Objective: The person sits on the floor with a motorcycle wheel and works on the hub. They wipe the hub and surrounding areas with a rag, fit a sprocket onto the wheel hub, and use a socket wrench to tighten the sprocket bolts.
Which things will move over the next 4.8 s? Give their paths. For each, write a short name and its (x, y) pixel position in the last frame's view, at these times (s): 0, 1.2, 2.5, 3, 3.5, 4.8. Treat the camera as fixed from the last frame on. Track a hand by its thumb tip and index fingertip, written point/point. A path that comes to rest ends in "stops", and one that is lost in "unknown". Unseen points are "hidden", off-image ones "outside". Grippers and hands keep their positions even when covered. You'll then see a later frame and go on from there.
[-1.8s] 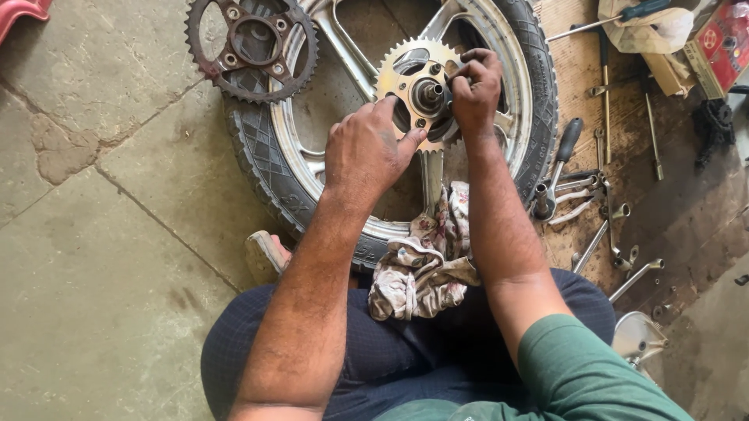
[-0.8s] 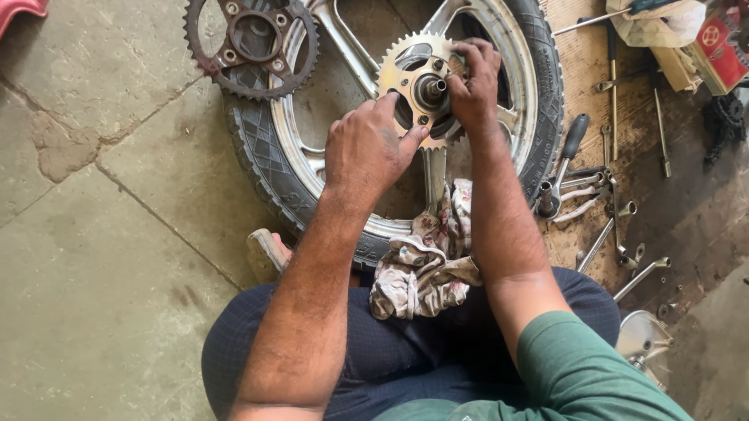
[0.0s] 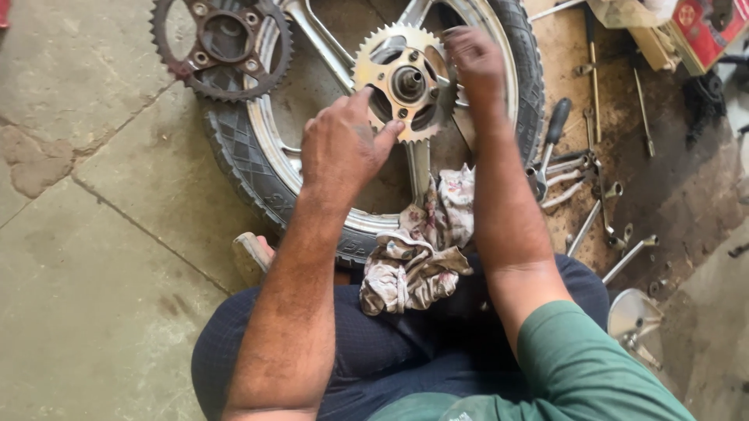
stained white floral rag: (419, 254) (419, 254) (419, 254) (419, 254) (419, 254) (440, 252)
left hand: (403, 127)/(368, 99) (386, 99)/(344, 64) (392, 96)/(350, 67) (393, 99)/(347, 65) (393, 99)/(348, 64) (405, 96)/(370, 59)
right hand: (448, 45)/(451, 48) (399, 88)/(397, 72) (394, 80)/(402, 69) (406, 64)/(405, 70) (410, 64)/(399, 68) (434, 161)/(433, 118)

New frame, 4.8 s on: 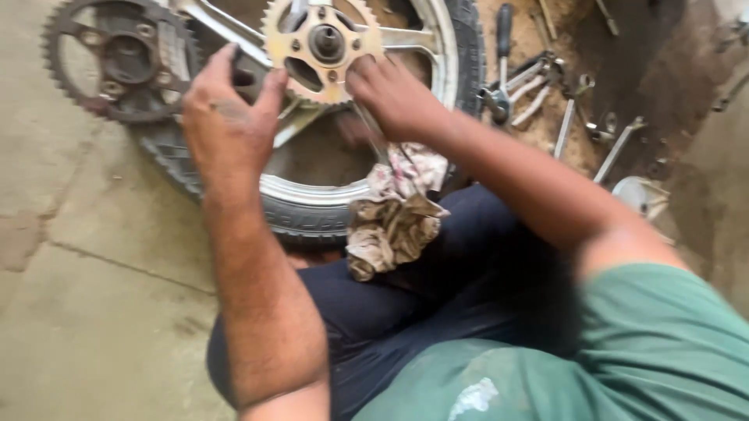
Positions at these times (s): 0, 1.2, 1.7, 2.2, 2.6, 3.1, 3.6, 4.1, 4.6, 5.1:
stained white floral rag: (396, 213) (155, 241) stops
ratchet socket wrench with black handle: (503, 68) (503, 68) (538, 34) (504, 84) (431, 86) (414, 84) (403, 79) (396, 58) (371, 23) (414, 75)
left hand: (279, 73)/(230, 47) (324, 90)/(272, 51) (304, 83)/(250, 53) (289, 92)/(234, 62) (293, 92)/(232, 56) (336, 61)/(303, 17) (336, 47)/(329, 25) (337, 49)/(339, 28) (375, 73)/(355, 44) (370, 54)/(360, 53)
right hand: (363, 125)/(342, 83) (504, 85)/(503, 100) (566, 32)/(563, 42) (417, 31)/(432, 40) (339, 44)/(352, 40) (321, 40)/(328, 26) (381, 155)/(384, 146) (366, 47)/(371, 60) (359, 17)/(395, 12) (441, 117)/(449, 89)

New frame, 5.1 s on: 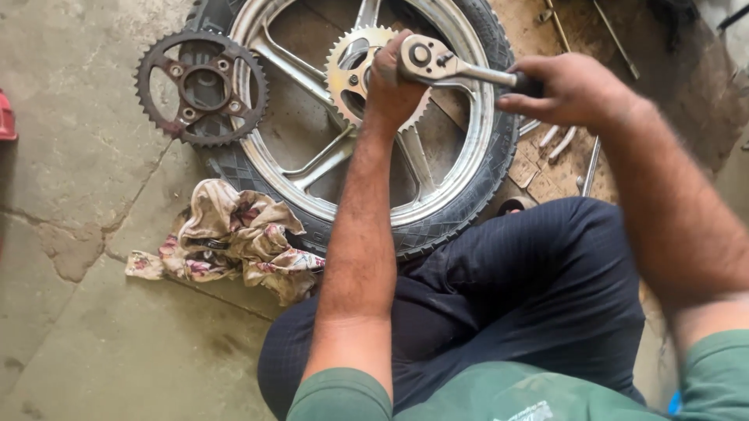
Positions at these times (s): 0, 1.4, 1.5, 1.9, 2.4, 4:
ratchet socket wrench with black handle: (482, 74) (481, 122) (478, 123) (479, 128) (477, 109) (507, 88)
left hand: (443, 56)/(433, 56) (446, 61)/(438, 64) (447, 61)/(442, 63) (450, 59)/(443, 67) (449, 51)/(450, 55) (471, 42)/(483, 9)
right hand: (505, 112)/(510, 88) (528, 172)/(531, 185) (527, 178)/(524, 187) (521, 195)/(513, 197) (511, 164)/(504, 160) (474, 83)/outside

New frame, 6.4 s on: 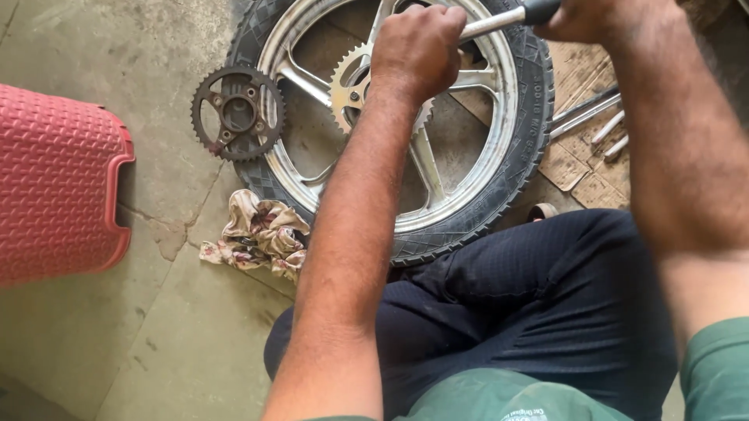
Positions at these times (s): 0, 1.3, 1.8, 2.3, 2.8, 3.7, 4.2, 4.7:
ratchet socket wrench with black handle: (494, 22) (498, 51) (496, 19) (500, 22) (499, 27) (475, 45) (428, 15) (406, 16)
left hand: (445, 34)/(449, 32) (459, 41)/(445, 50) (450, 19)/(445, 29) (450, 22)/(449, 25) (454, 36)/(449, 23) (402, 46)/outside (318, 76)/(315, 53) (358, 72)/(355, 39)
right hand: (556, 28)/(576, 7) (550, 53)/(581, 50) (529, 21)/(554, 6) (551, 34)/(567, 23) (546, 39)/(572, 8) (460, 100)/(459, 18) (389, 46)/(397, 8) (375, 49)/(372, 8)

